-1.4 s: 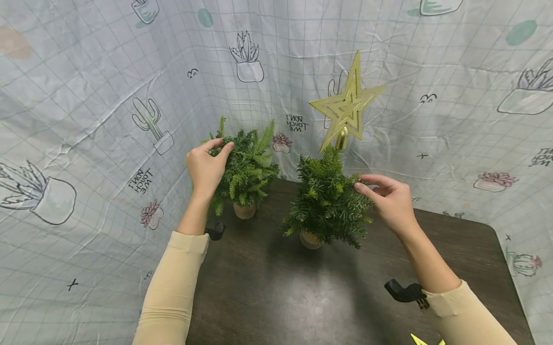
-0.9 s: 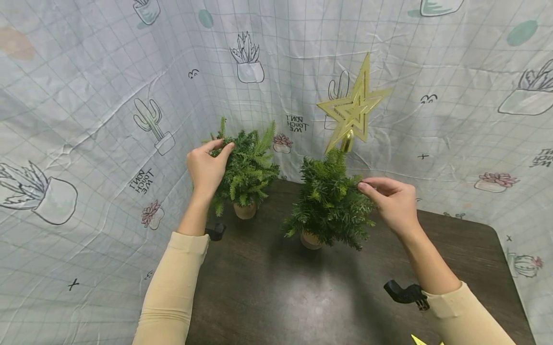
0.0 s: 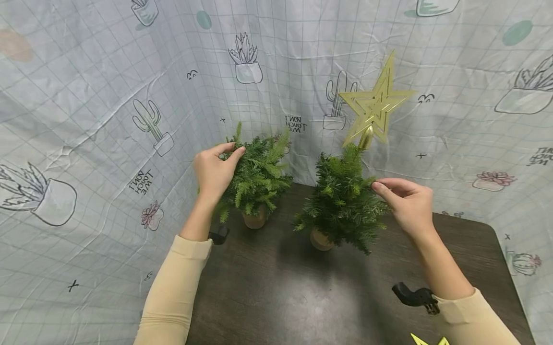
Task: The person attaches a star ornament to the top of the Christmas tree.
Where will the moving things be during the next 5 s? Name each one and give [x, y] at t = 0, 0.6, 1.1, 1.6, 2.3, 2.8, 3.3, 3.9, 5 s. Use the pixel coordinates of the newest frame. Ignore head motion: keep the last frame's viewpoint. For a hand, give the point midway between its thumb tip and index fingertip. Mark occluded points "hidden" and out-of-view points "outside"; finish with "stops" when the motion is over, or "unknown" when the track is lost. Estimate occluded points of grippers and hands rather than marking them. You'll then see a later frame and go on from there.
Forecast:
small light green Christmas tree: [256, 180] [265, 182] [276, 185] [287, 188] [305, 192] [319, 195] [332, 198] [340, 198] [343, 198]
dark green Christmas tree with gold topper: [345, 201] [361, 202] [377, 204] [395, 204] [418, 205] [436, 208] [450, 211] [457, 212] [457, 213]
left hand: [250, 146] [263, 148] [275, 152] [288, 154] [309, 159] [326, 162] [342, 162] [355, 163] [357, 167]
right hand: [383, 184] [401, 185] [416, 185] [438, 185] [467, 188] [489, 192] [505, 195] [512, 196] [517, 205]

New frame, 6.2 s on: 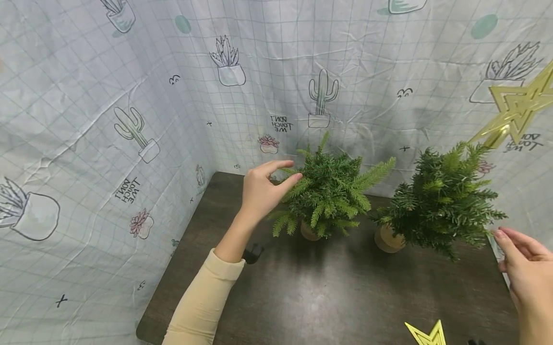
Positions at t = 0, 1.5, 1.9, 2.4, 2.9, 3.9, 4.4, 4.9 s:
gold star ornament: [428, 338] [428, 338] [428, 338] [428, 338] [431, 342] [431, 342] [429, 338] [425, 327]
left hand: [307, 169] [301, 182] stops
right hand: [503, 229] [472, 279] [457, 293] [449, 310] [443, 325] [448, 335] [445, 334] [440, 323]

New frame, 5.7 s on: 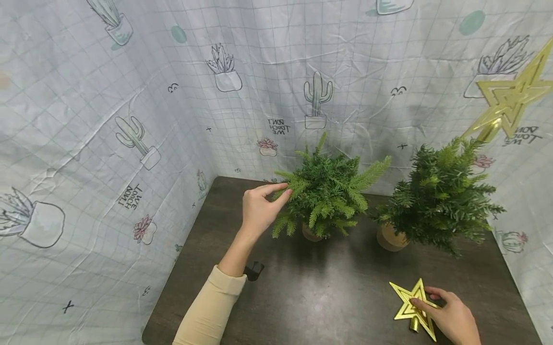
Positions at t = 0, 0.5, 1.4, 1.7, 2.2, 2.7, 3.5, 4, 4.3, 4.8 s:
gold star ornament: [414, 304] [416, 305] [418, 305] [420, 305] [425, 304] [426, 306] [421, 292] [416, 288] [415, 284] [414, 276]
right hand: [427, 293] [438, 310] [446, 321] [445, 323] [446, 323] [447, 318] [447, 300] [446, 291] [447, 287] [442, 279]

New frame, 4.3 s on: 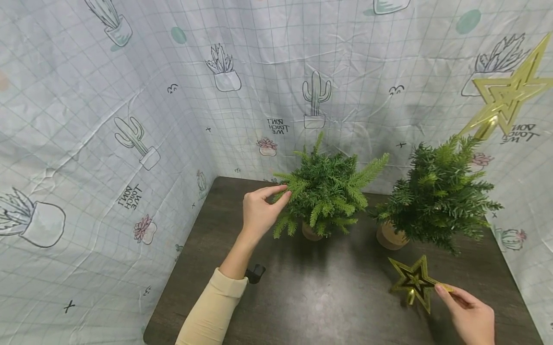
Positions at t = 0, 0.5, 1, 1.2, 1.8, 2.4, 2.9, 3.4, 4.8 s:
gold star ornament: [415, 282] [414, 274] [414, 268] [415, 265] [422, 252] [421, 235] [418, 228] [416, 218] [395, 187]
right hand: [447, 285] [441, 277] [446, 270] [449, 267] [458, 255] [460, 242] [457, 234] [456, 225] [436, 192]

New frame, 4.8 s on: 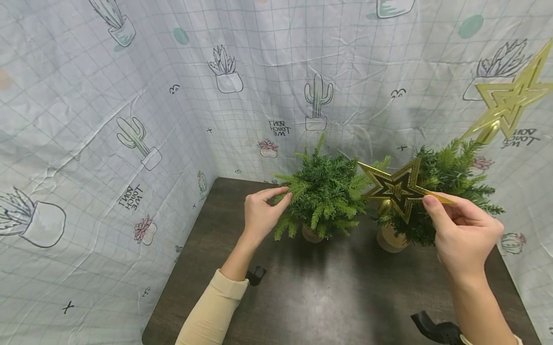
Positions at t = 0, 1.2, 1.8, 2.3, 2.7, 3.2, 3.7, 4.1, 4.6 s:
gold star ornament: [397, 190] [389, 166] [379, 156] [372, 150] [365, 147] [353, 143] [340, 137] [332, 137] [329, 140]
right hand: [438, 195] [428, 171] [419, 161] [412, 154] [403, 151] [389, 147] [376, 139] [365, 140] [362, 141]

